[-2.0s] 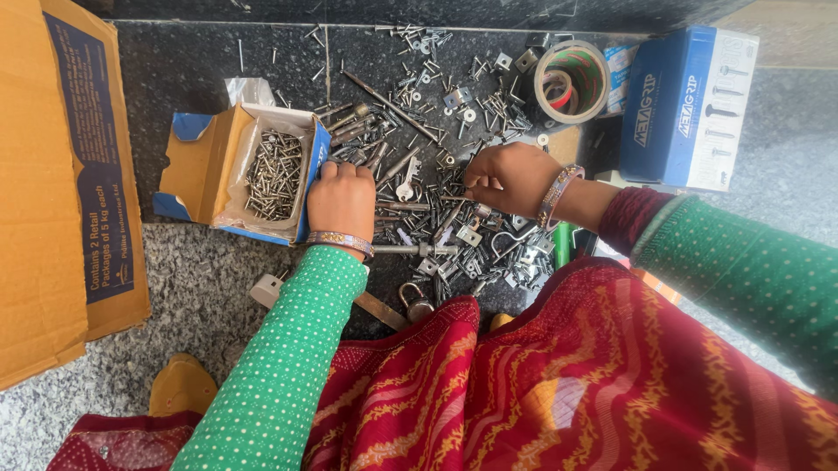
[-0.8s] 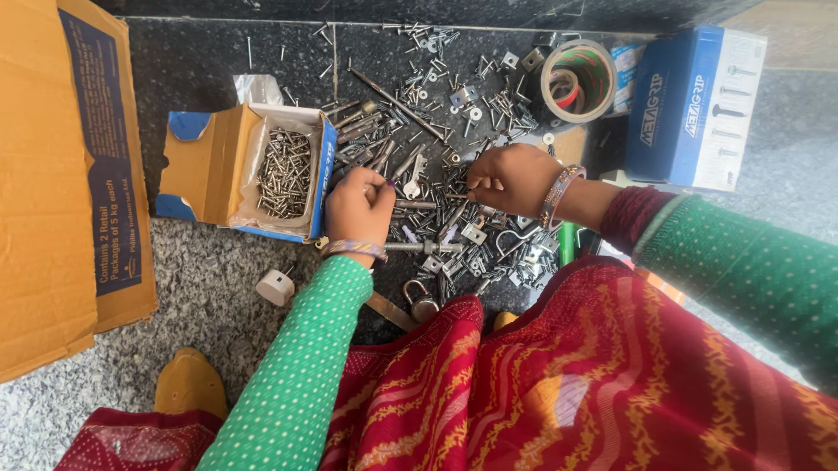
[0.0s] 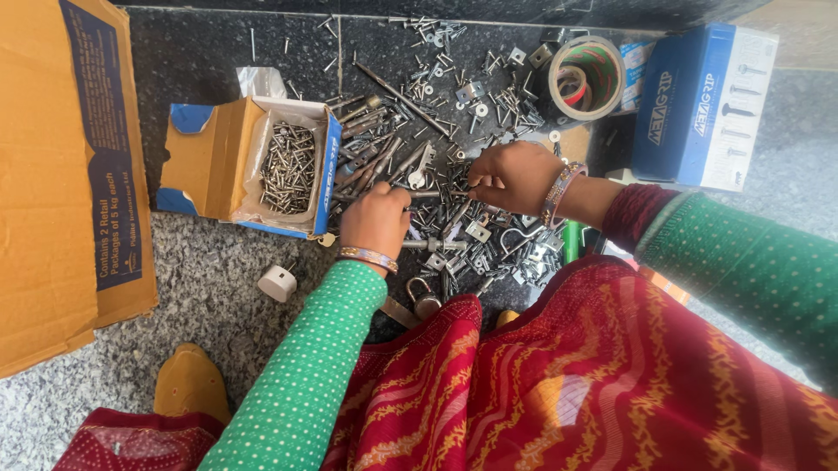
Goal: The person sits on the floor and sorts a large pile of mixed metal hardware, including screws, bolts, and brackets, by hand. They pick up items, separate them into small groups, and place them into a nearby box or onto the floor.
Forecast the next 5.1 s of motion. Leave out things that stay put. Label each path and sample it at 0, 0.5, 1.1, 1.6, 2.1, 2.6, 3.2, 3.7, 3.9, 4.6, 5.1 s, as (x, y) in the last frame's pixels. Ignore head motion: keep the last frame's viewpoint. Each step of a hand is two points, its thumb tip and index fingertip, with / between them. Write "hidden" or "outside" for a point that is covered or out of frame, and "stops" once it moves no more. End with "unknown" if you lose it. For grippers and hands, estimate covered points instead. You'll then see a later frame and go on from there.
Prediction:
small handful of short silver screws: (383, 195) (387, 200) (394, 204) (375, 189) (352, 173) (325, 152) hidden hidden hidden hidden hidden
left hand: (410, 213)/(404, 207) (410, 198)/(408, 200) (414, 205)/(408, 206) (423, 215)/(419, 201) (427, 219)/(415, 210) (312, 151)/(322, 149) (277, 133)/(297, 129) (388, 210)/(384, 208) (381, 203)/(379, 202) (393, 200)/(391, 202) (381, 197)/(378, 194)

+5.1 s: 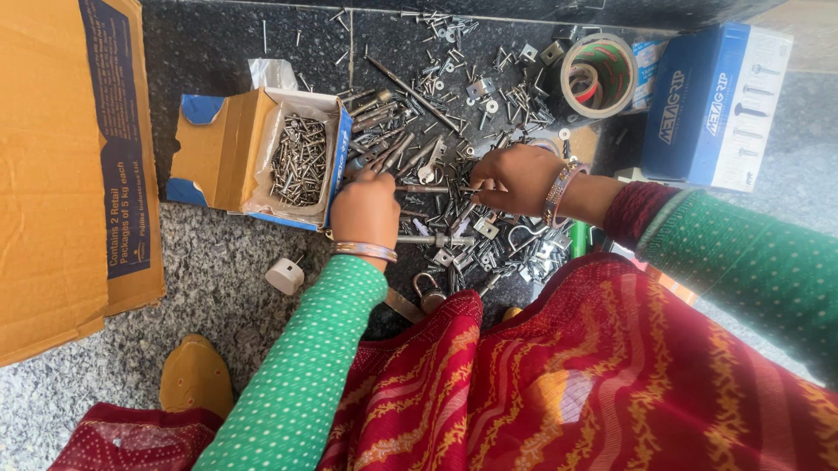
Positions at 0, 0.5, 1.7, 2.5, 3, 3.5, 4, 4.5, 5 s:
left hand: (386, 194)/(384, 191) (460, 205)/(458, 193) (385, 191)/(375, 191) (386, 194)/(388, 196) (455, 213)/(450, 209) (394, 186)/(381, 179) (456, 202)/(452, 199) (393, 182)/(390, 174) (469, 205)/(461, 205)
right hand: (477, 199)/(478, 189) (472, 213)/(459, 191) (478, 202)/(473, 196) (464, 201)/(466, 198) (459, 155)/(461, 189) (466, 162)/(473, 189) (463, 159)/(464, 190) (465, 162)/(468, 190) (467, 152)/(461, 182)

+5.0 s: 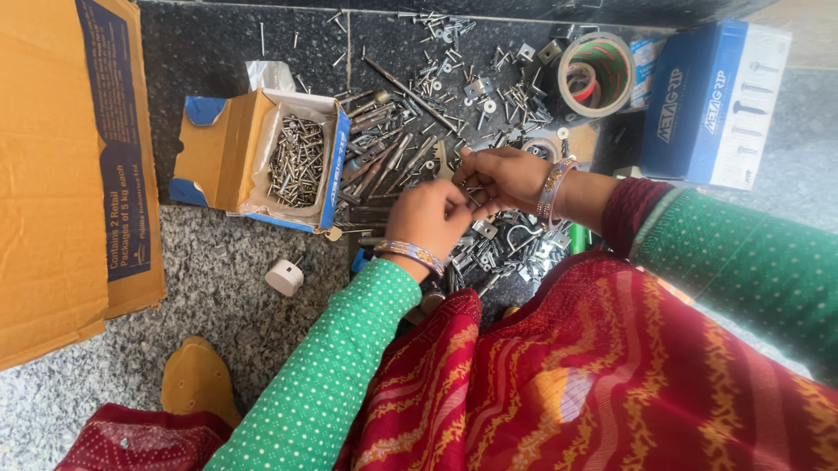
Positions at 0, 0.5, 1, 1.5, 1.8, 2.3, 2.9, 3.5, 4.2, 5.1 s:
thick steel drill bit: (416, 157) (416, 157) (416, 157) hidden hidden hidden (426, 154) (408, 136) stops
left hand: (468, 206)/(460, 206) (390, 163)/(389, 165) (404, 176)/(387, 173) (422, 159)/(419, 154) (400, 148)/(400, 149) (435, 170)/(425, 162) (425, 180)/(423, 172) (415, 176)/(415, 175) (420, 187)/(410, 177) (397, 185)/(397, 176)
right hand: (466, 153)/(460, 184) (471, 170)/(470, 181) (469, 174)/(471, 185) (476, 151)/(473, 185) (468, 177)/(473, 187) (475, 185)/(475, 184) (474, 176)/(476, 188) (476, 197)/(474, 193) (473, 189)/(474, 192) (472, 159)/(476, 189)

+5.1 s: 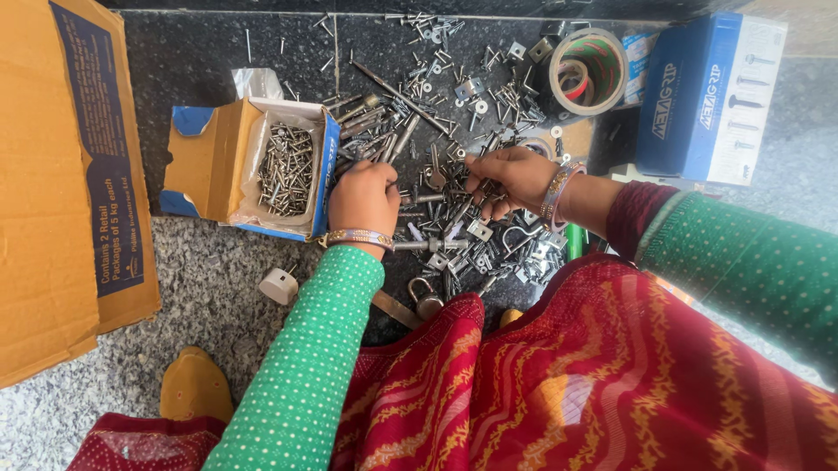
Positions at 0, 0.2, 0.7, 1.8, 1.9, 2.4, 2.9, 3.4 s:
left hand: (393, 186)/(393, 177) (398, 195)/(395, 185) (403, 202)/(395, 186) (424, 191)/(414, 183) (454, 197)/(447, 186) (414, 183)/(414, 170) (411, 185)/(403, 176) (423, 182)/(428, 180)

